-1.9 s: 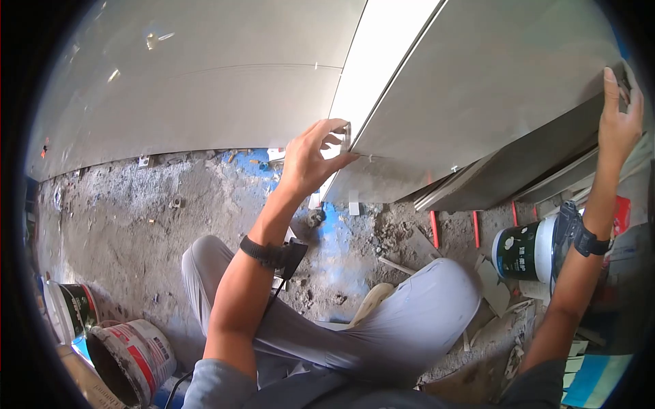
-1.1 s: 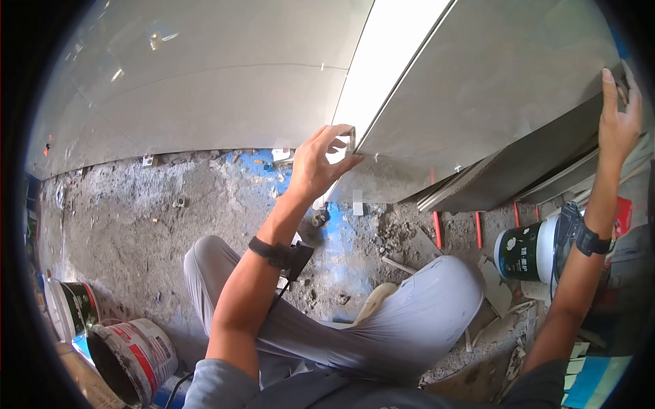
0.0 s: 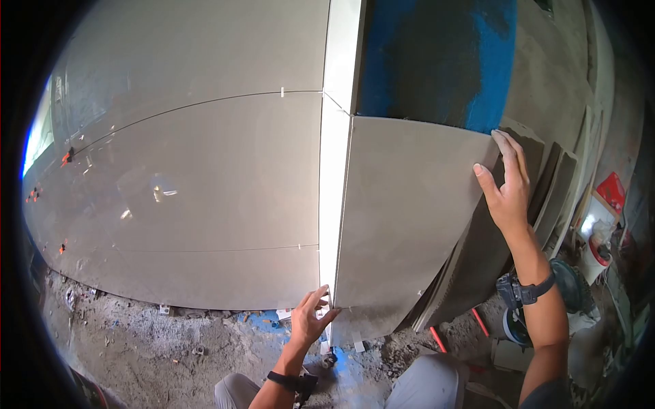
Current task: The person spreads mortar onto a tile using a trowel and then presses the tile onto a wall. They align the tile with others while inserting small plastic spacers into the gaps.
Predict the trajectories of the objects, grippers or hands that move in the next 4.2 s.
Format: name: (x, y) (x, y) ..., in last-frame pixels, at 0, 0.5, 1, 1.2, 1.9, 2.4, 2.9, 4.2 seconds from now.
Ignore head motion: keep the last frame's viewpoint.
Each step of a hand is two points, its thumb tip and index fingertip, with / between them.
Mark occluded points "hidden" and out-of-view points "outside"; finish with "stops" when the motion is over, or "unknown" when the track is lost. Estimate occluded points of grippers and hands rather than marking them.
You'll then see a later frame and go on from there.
large grey wall tile: (406, 215) (401, 216) (379, 277) stops
left hand: (340, 311)/(326, 287) (331, 317)/(320, 304) (320, 347)/(327, 352) (324, 353)/(328, 356) (320, 347)/(332, 344) stops
right hand: (481, 165)/(497, 134) (485, 171)/(502, 138) (408, 336)/(411, 335) (374, 352)/(378, 351) (358, 352)/(364, 345) (356, 350)/(365, 341) stops

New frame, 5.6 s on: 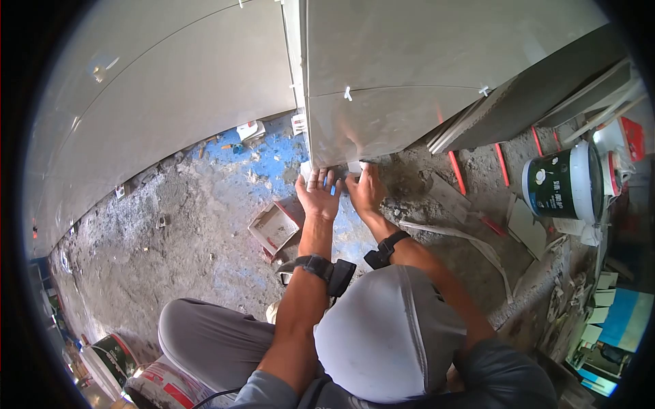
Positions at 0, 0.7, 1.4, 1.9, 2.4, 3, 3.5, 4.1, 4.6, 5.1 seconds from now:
large grey wall tile: (425, 31) (425, 31) (425, 31) (425, 31) (425, 31) (425, 31) (425, 31) hidden hidden outside
left hand: (299, 176)/(319, 167) (304, 172)/(317, 166) (309, 170)/(319, 163) (308, 170)/(318, 163) (314, 169)/(317, 169) (313, 170)/(320, 165) (305, 169)/(315, 163) (305, 170)/(315, 162) (306, 170)/(318, 165) (320, 170)/(315, 169)
right hand: (353, 174)/(363, 164) (350, 173)/(362, 165) (352, 173)/(364, 163) (349, 174)/(360, 165) (342, 179)/(360, 158) (343, 180)/(361, 165) (384, 173)/(393, 168) unknown

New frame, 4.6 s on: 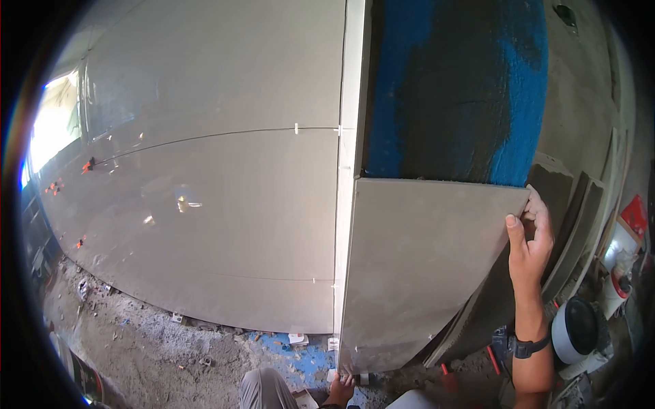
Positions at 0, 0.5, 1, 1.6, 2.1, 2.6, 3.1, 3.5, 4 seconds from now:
large grey wall tile: (425, 268) (415, 258) (415, 258) (415, 258) (415, 258) (415, 258) (416, 267) (387, 275) (384, 289)
left hand: (332, 373)/(342, 371) (342, 374)/(339, 373) (353, 375)/(335, 369) (355, 376)/(335, 370) (337, 367)/(321, 358) (337, 212)/(324, 170) (355, 205)/(359, 175) (361, 192)/(344, 145) (364, 200)/(355, 150)
right hand: (511, 215)/(529, 189) (465, 310)/(473, 300) (414, 358)/(421, 347) (407, 361)/(420, 346) (406, 363)/(422, 346) (407, 364)/(423, 348) (406, 364)/(421, 347) (412, 363)/(426, 347) (420, 361)/(424, 348)

